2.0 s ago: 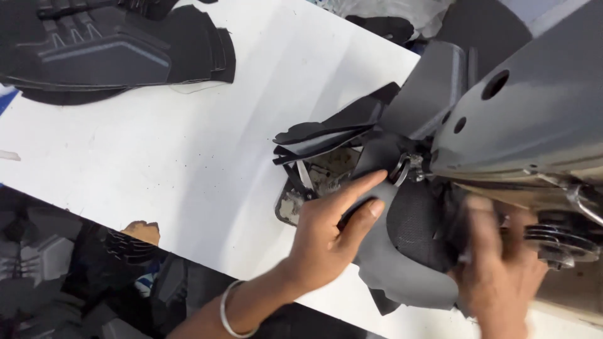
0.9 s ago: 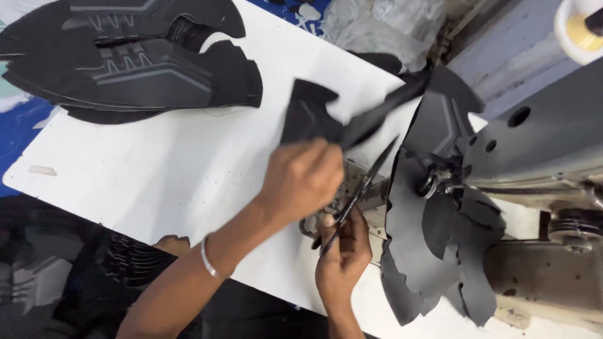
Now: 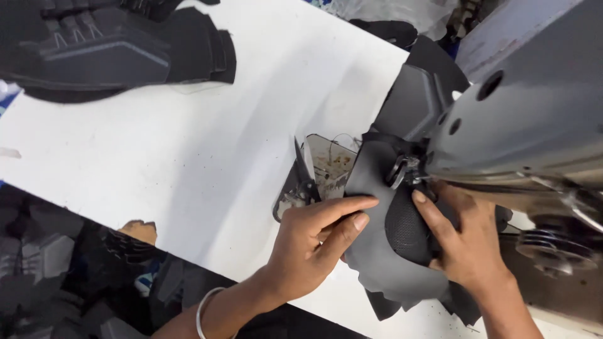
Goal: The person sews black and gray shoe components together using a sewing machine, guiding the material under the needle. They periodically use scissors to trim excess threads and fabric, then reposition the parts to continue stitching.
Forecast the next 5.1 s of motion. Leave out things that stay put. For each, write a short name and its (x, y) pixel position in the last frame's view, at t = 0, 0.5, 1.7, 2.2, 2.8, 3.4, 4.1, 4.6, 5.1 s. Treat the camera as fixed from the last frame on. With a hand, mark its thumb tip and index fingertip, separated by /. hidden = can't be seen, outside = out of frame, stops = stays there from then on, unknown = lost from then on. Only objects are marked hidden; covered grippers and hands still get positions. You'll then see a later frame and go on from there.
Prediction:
black and gray shoe upper: (405, 193) (407, 197) (410, 200) (410, 200) (408, 205) (410, 204) (406, 205) (409, 206) (417, 209)
left hand: (363, 218)/(374, 200) (374, 217)/(382, 194) (380, 236)/(383, 206) (382, 234)/(384, 201) (368, 228)/(374, 194) (377, 224)/(375, 221) (366, 223)/(368, 216) (365, 225)/(372, 210) (360, 228)/(367, 211)
right hand: (425, 247)/(416, 196) (457, 260)/(417, 213) (468, 237)/(420, 194) (438, 250)/(421, 198) (419, 265)/(419, 206) (425, 282)/(432, 202) (397, 280)/(423, 199) (384, 270)/(426, 198) (368, 270)/(423, 202)

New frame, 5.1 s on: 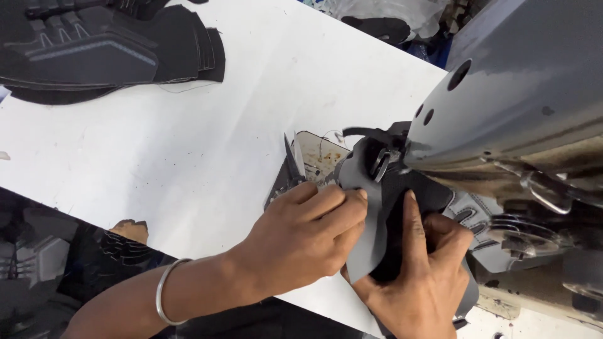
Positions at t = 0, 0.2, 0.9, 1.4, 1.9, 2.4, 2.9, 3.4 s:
black and gray shoe upper: (410, 202) (421, 207) (431, 223) (410, 228) (408, 227) (413, 230) (418, 213) (392, 170)
left hand: (348, 221)/(355, 204) (345, 221)/(351, 209) (339, 220)/(353, 205) (342, 211)/(355, 181) (346, 205)/(343, 167) (352, 205)/(362, 188) (368, 176)/(375, 162) (357, 173)/(356, 149)
right hand: (360, 265)/(414, 194) (350, 263)/(415, 198) (318, 251)/(418, 208) (382, 261)/(409, 233) (376, 262)/(403, 234) (380, 262)/(409, 234) (403, 233)/(425, 203) (422, 224)/(446, 174)

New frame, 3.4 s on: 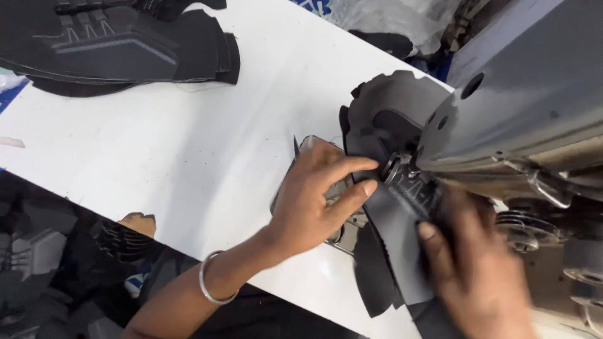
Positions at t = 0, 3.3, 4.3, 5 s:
black and gray shoe upper: (400, 179) (421, 157) stops
black and gray shoe upper: (104, 28) (382, 294) (370, 269) (193, 162)
curved gray toe piece: hidden hidden (191, 232) (118, 188)
left hand: (371, 180)/(369, 157) (329, 235)/(330, 225) (313, 247)/(319, 229) (110, 177)/(95, 173)

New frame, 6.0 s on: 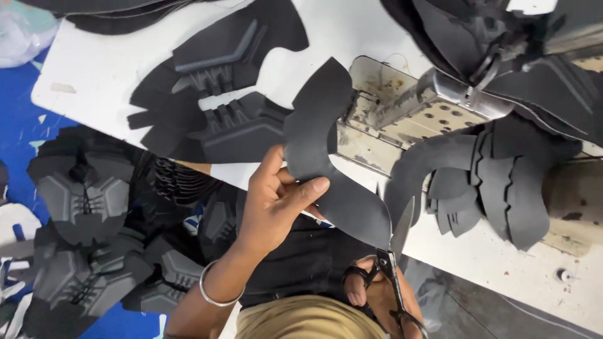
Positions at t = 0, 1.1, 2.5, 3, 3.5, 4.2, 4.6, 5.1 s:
black-handled scissors: (389, 259) (381, 257) (425, 180) (385, 169) stops
black and gray shoe upper: (221, 99) (221, 99) (209, 124) outside (399, 213) (393, 198) (386, 199) (407, 217)
curved gray toe piece: (316, 160) (297, 158) (449, 252) (395, 235) (396, 253) (278, 161) (268, 162) (350, 207)
left hand: (321, 179)/(312, 155) (310, 183)/(297, 157) (171, 131)/(135, 127) outside (350, 187)/(340, 176) (323, 190)/(335, 173) (326, 194)/(332, 172) (337, 214)/(338, 199)
right hand: (421, 329)/(361, 260) (397, 320)/(361, 258) (425, 188)/(435, 190) unknown

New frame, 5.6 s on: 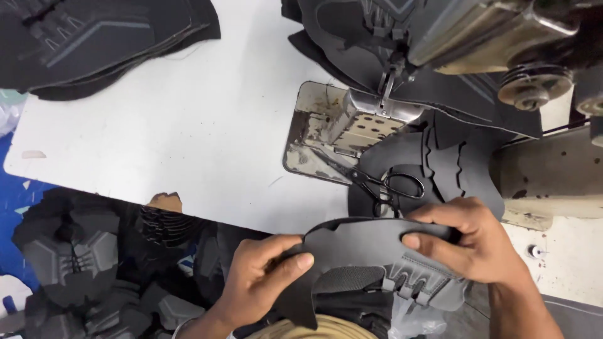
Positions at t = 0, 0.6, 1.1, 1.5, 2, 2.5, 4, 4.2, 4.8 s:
black and gray shoe upper: (396, 264) (390, 261) (387, 267) (378, 262) (371, 254) (371, 191) (392, 99) (389, 97) (396, 94)
curved gray toe piece: (344, 245) (323, 242) (312, 255) (319, 246) (305, 245) (293, 153) (312, 124) (323, 126) (361, 131)
left hand: (306, 260)/(306, 251) (334, 242)/(336, 223) (329, 257)/(331, 242) (329, 248)/(326, 234) (345, 240)/(368, 206) (335, 179)/(362, 162) (345, 88)/(356, 65) (353, 89)/(359, 61) (363, 90)/(364, 80)
right hand: (413, 245)/(409, 235) (411, 228)/(410, 223) (408, 239)/(410, 228) (400, 236)/(401, 224) (393, 225)/(389, 210) (425, 160)/(430, 139) (374, 180)/(379, 135) (397, 183)/(384, 132) (475, 192)/(412, 129)

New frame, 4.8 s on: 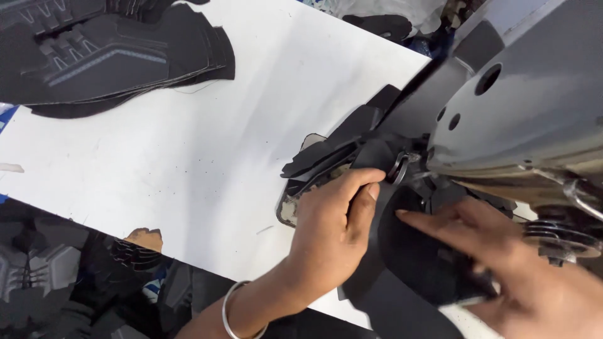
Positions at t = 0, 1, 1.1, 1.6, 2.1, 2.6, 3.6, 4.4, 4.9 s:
black-handled scissors: (343, 284) (343, 284) (343, 284) (335, 247) (354, 268) (324, 175) (288, 178) stops
black and gray shoe upper: (344, 139) (344, 139) (344, 139) (336, 109) (314, 107) (319, 115) hidden hidden hidden
black and gray shoe upper: (410, 193) (402, 185) (409, 190) (414, 182) (414, 182) (414, 182) (394, 188) (402, 189) (403, 189)
curved gray toe piece: (369, 245) (372, 235) (374, 239) (377, 217) (377, 217) (377, 217) (363, 229) (374, 228) (380, 223)
left hand: (377, 186)/(379, 174) (369, 199)/(372, 172) (367, 214)/(373, 176) (303, 170)/(302, 158) (282, 167)/(288, 158) (298, 169)/(289, 172) (345, 219)/(357, 195) (365, 201)/(368, 172) (367, 237)/(365, 211)
right hand: (475, 299)/(418, 213) (471, 253)/(426, 201) (439, 257)/(505, 205) (363, 274)/(377, 232) (375, 292)/(374, 259) (306, 216)/(326, 190) (422, 240)/(412, 191) (450, 241)/(401, 191) (450, 247)/(406, 191)

